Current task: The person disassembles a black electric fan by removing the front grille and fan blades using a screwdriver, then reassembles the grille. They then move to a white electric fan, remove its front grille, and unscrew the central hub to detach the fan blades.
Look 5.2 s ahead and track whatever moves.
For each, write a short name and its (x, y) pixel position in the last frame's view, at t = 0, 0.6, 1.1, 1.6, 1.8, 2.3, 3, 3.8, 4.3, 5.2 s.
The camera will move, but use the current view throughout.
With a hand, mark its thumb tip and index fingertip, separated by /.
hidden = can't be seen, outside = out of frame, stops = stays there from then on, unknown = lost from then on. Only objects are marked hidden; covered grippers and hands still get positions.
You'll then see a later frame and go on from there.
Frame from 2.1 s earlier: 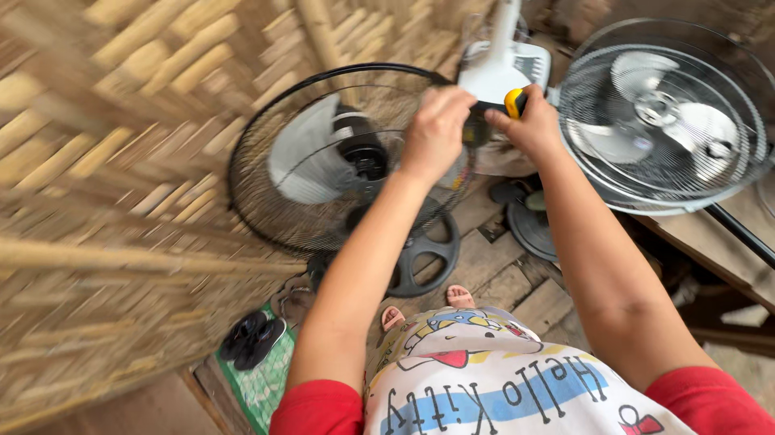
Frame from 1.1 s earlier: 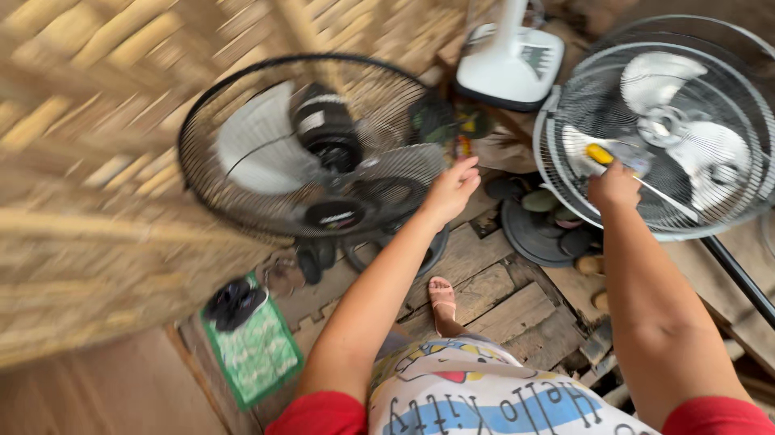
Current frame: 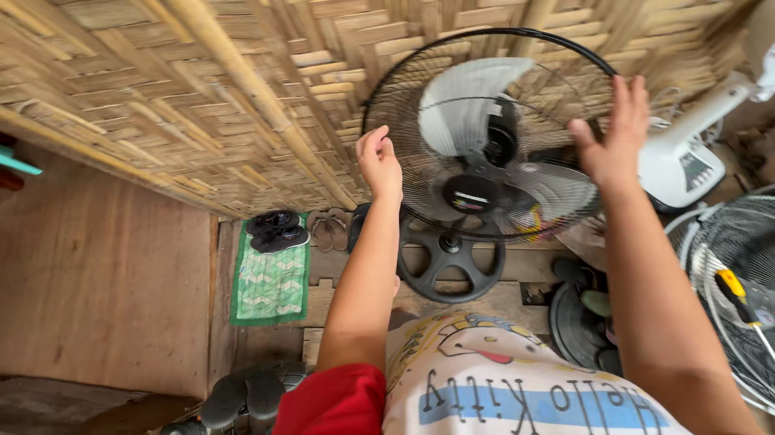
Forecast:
black pedestal fan: (487, 147) (495, 126) (482, 113) (478, 107) (478, 106) (482, 117) (480, 117) (449, 136) (437, 143) (458, 126)
left hand: (387, 139)/(385, 127) (391, 120)/(391, 114) (397, 122)/(396, 120) (396, 105)/(400, 108) (403, 104)/(407, 107) (394, 108)/(412, 109) (384, 97)/(408, 108) (483, 64)/(490, 48) (547, 114)/(546, 114) (557, 121)/(556, 114)
right hand: (573, 124)/(620, 77) (476, 93)/(492, 44) (440, 121)/(463, 48) (435, 124)/(462, 43) (433, 118)/(464, 37) (443, 120)/(473, 48) (540, 86)/(614, 50) (601, 173)/(619, 169) (564, 168)/(553, 166) (573, 158)/(534, 158)

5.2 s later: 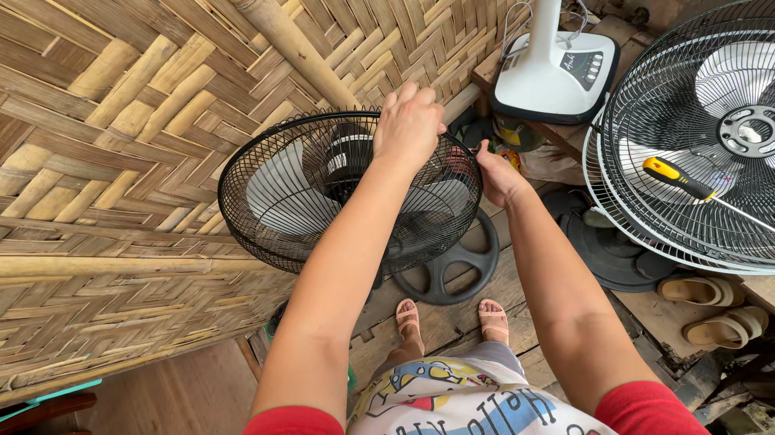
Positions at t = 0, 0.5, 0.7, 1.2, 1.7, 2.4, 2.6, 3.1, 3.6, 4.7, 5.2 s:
black pedestal fan: (354, 196) (349, 194) (350, 195) (350, 193) (347, 201) (374, 197) (382, 200) (358, 197) (365, 186) (372, 172) (372, 164)
left hand: (441, 129)/(435, 124) (439, 127)/(435, 124) (439, 125)/(435, 126) (443, 125)/(440, 127) (426, 116)/(430, 116) (255, 213)/(259, 203) (274, 208)/(295, 199) (286, 209)/(315, 193) (304, 203)/(334, 190) (299, 208)/(312, 200) (314, 251)/(320, 248)
right hand: (484, 138)/(455, 153) (475, 136)/(451, 151) (468, 137)/(452, 147) (471, 137)/(453, 150) (457, 123)/(455, 122) (303, 191)/(289, 153) (289, 210)/(274, 164) (330, 238)/(276, 168) (328, 233)/(277, 167) (333, 209)/(311, 164) (369, 259)/(346, 226)

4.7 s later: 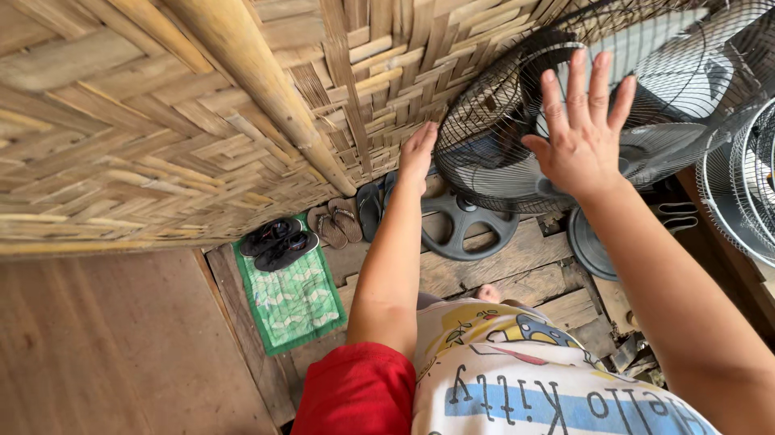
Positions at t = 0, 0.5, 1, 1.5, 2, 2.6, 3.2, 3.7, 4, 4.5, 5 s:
black pedestal fan: (587, 118) (552, 109) (543, 134) (572, 158) (533, 133) (480, 114) (481, 125) (481, 120) stops
left hand: (433, 125)/(433, 120) (414, 180)/(404, 178) (506, 133)/(488, 67) (526, 112)/(512, 29) (483, 58)/outside (435, 215)/(436, 219) (442, 217)/(465, 210) (457, 219)/(480, 209) (451, 219)/(480, 206) (451, 220)/(477, 211) (449, 222)/(475, 214)
right hand: (523, 144)/(549, 78) (502, 214)/(504, 168) (535, 206)/(533, 207) (573, 257)/(528, 234) (565, 235)/(519, 234) (592, 229)/(558, 216) (554, 220)/(549, 214) (537, 215)/(540, 216) (567, 215)/(558, 214) (567, 216)/(550, 212) (571, 214)/(551, 209)

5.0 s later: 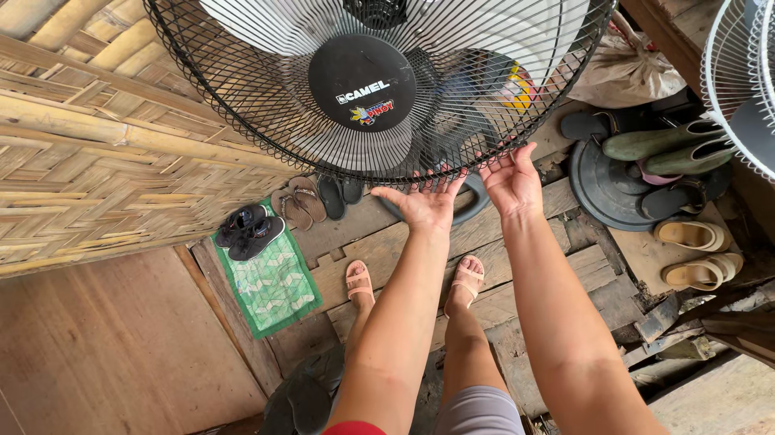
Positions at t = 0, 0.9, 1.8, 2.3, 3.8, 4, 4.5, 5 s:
black pedestal fan: (373, 51) (376, 52) (490, 16) (480, 5) (421, 51) (429, 69) (404, 72) (390, 73)
left hand: (371, 193)/(422, 172) (373, 199)/(420, 179) (385, 169)/(379, 163) (365, 175)/(385, 156) (265, 115)/(273, 114) (259, 101)/(269, 101) (221, 66)/(237, 69) (220, 65)/(210, 71)
right hand: (536, 141)/(509, 142) (533, 126)/(475, 111) (504, 157)/(459, 158) (533, 153)/(494, 154) (557, 24)/outside (566, 12)/outside outside (456, 25)/outside

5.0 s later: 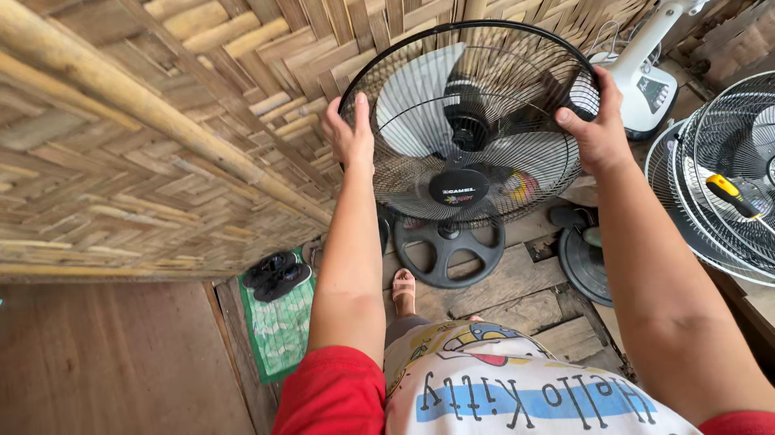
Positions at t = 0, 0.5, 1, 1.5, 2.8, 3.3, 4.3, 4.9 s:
yellow and black screwdriver: (751, 211) (751, 211) (751, 211) (751, 211) (751, 211) (751, 211) (751, 211) outside
black pedestal fan: (467, 135) (473, 144) (453, 161) (449, 154) (467, 149) stops
left hand: (360, 98)/(336, 99) (397, 107)/(358, 91) (403, 158)/(347, 108) (404, 188)/(335, 156) (479, 265)/(483, 260) (563, 264)/(576, 246) outside outside
right hand: (552, 115)/(591, 70) (572, 147)/(613, 110) (528, 171)/(567, 108) (527, 195)/(565, 129) (532, 267)/(551, 231) (567, 272)/(584, 233) outside outside

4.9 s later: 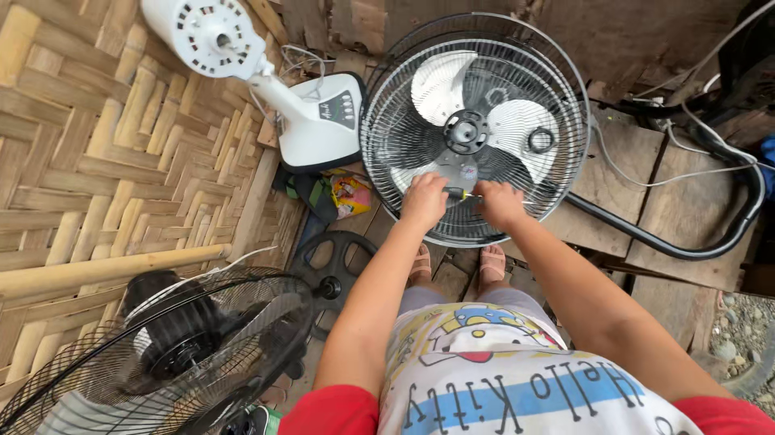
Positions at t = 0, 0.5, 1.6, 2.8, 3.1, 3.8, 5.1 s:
yellow and black screwdriver: (460, 193) (502, 187) (564, 189) (552, 197) (567, 253) outside (657, 410)
black grille stack with silver blades: (466, 132) (466, 132) (457, 128) (465, 125) (489, 149) (608, 282) (607, 269)
white fan grille: (460, 151) (460, 151) (460, 151) (460, 151) (460, 151) (460, 151) (448, 130)
left hand: (446, 195)/(447, 181) (478, 200)/(468, 186) (391, 203)/(376, 199) (379, 186)/(373, 168) (389, 194)/(388, 175) (484, 261)/(487, 242) (431, 220)/(423, 202)
right hand: (479, 210)/(479, 194) (499, 192)/(500, 185) (540, 193)/(572, 182) (546, 207)/(569, 210) (554, 251)/(574, 253) (623, 405)/(634, 397) (605, 370)/(621, 369)

